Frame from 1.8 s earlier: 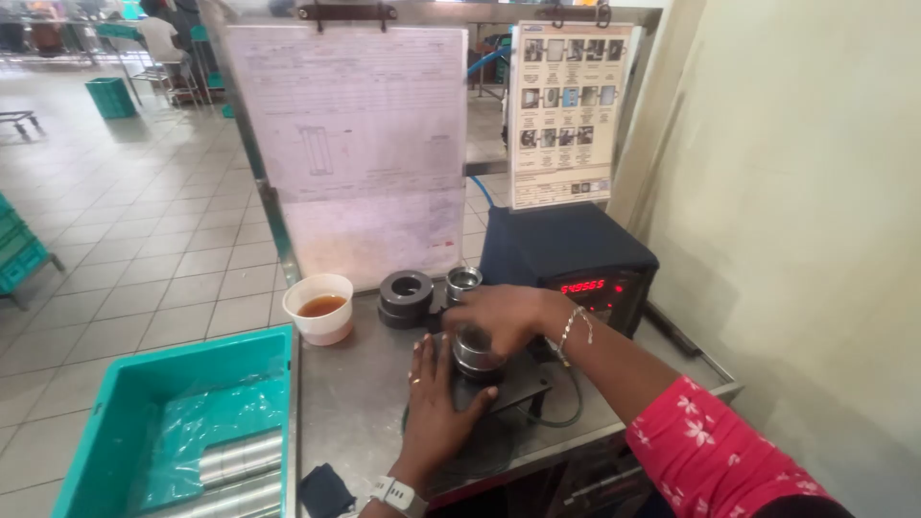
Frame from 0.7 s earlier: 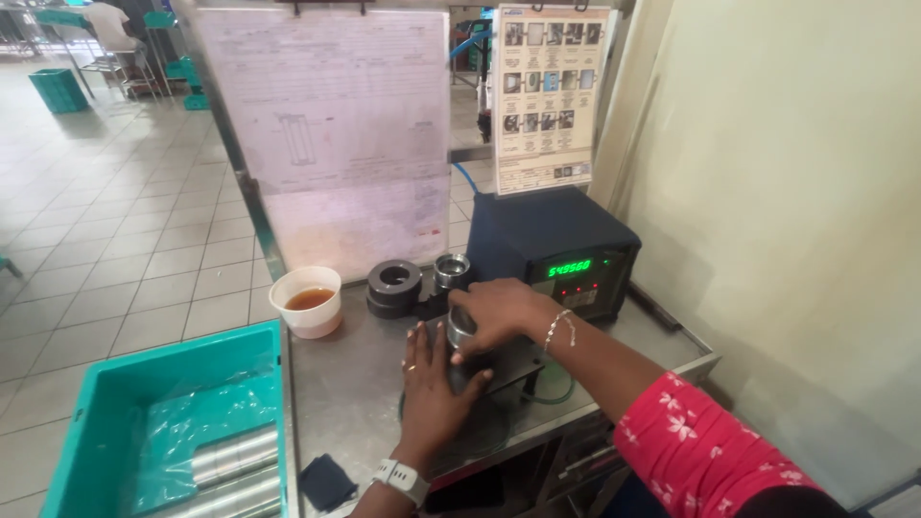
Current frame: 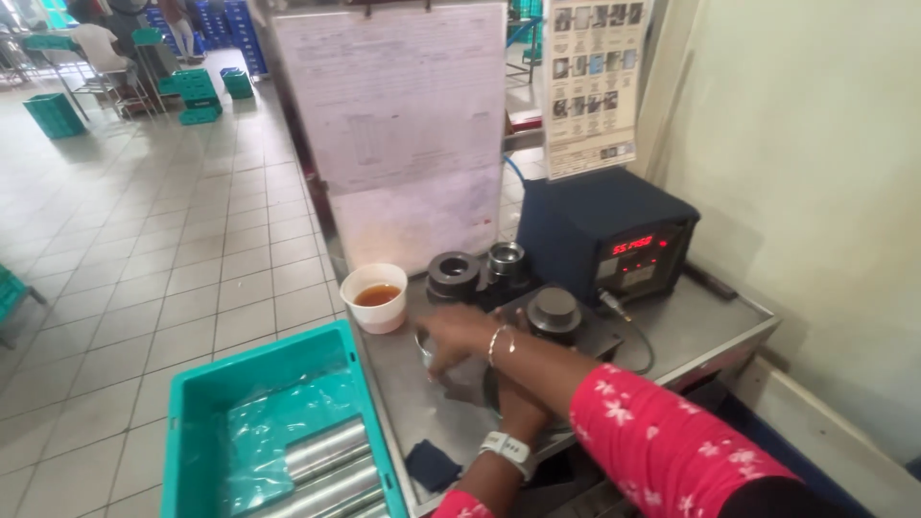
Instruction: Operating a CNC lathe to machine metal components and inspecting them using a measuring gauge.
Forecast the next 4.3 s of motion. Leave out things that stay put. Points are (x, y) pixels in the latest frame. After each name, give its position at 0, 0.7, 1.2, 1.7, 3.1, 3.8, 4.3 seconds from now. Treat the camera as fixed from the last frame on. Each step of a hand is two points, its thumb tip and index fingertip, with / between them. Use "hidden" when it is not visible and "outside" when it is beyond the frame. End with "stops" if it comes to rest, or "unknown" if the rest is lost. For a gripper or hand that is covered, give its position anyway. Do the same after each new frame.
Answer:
left hand: (575, 357)/(521, 313) (601, 367)/(538, 319) unknown
right hand: (436, 380)/(422, 335) outside unknown

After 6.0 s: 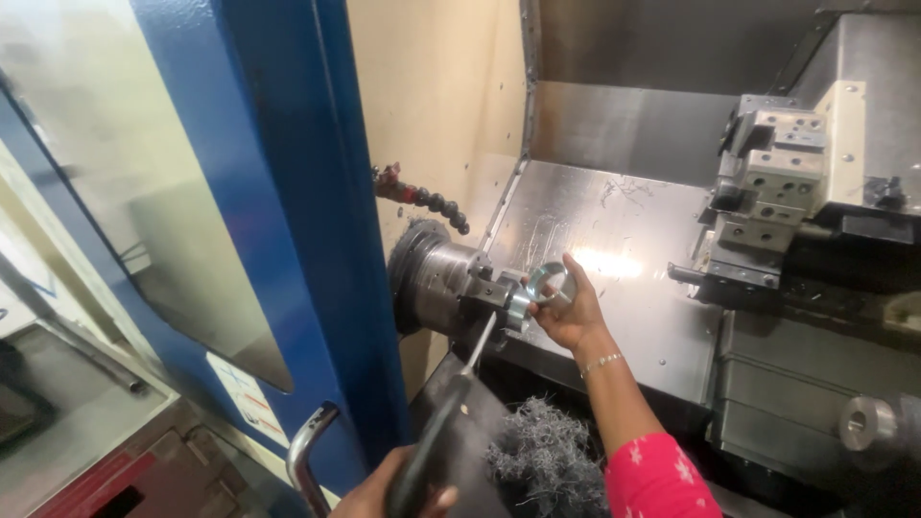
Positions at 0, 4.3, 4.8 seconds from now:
shiny metal ring: (550, 286) (519, 318) hidden
blue sliding lathe door with window: (216, 245) (216, 245) (301, 234)
right hand: (569, 256)/(542, 273) (516, 322)/(524, 317) (526, 316)/(526, 313)

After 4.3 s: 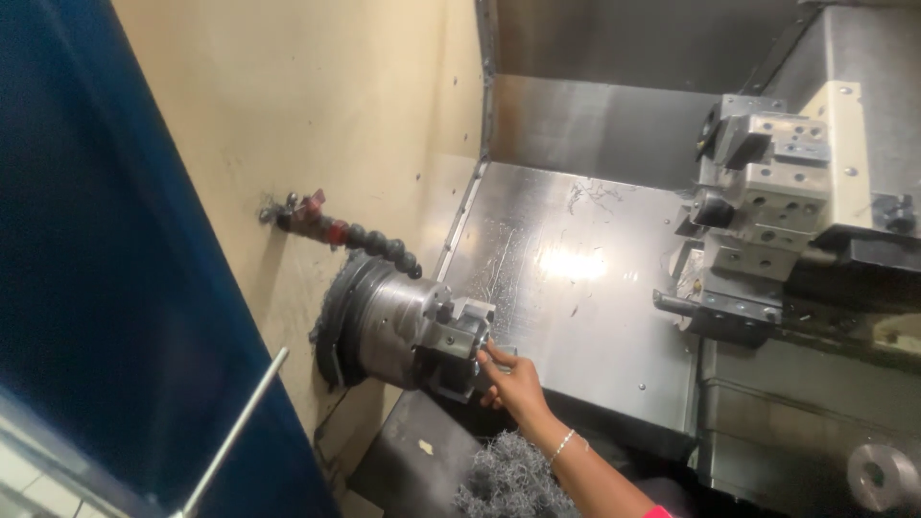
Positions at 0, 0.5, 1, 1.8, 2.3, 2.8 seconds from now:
shiny metal ring: hidden hidden (547, 517) hidden outside outside
blue sliding lathe door with window: (101, 302) (203, 280) (309, 257) (451, 436) outside outside
right hand: (478, 356)/(487, 345) (489, 344)/(489, 338) outside/(557, 497) unknown

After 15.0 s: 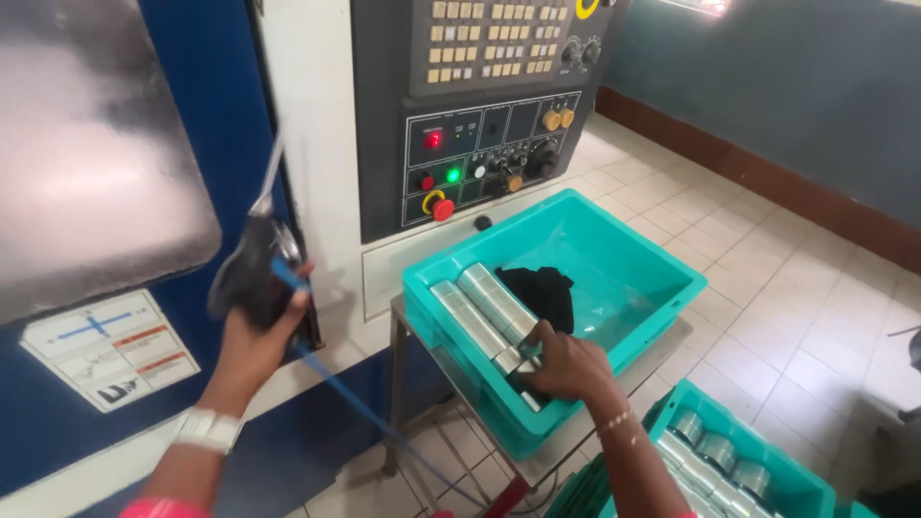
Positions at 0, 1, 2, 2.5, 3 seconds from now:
shiny metal ring: (531, 353) (543, 334) (119, 258) outside outside
black air blow gun: (255, 266) outside outside hidden hidden
blue sliding lathe door with window: (115, 216) outside outside hidden hidden
left hand: (311, 299)/(309, 275) (53, 380)/(43, 369) outside unknown
right hand: (522, 372)/(538, 337) (539, 299)/(533, 304) (146, 216)/(124, 265) outside outside

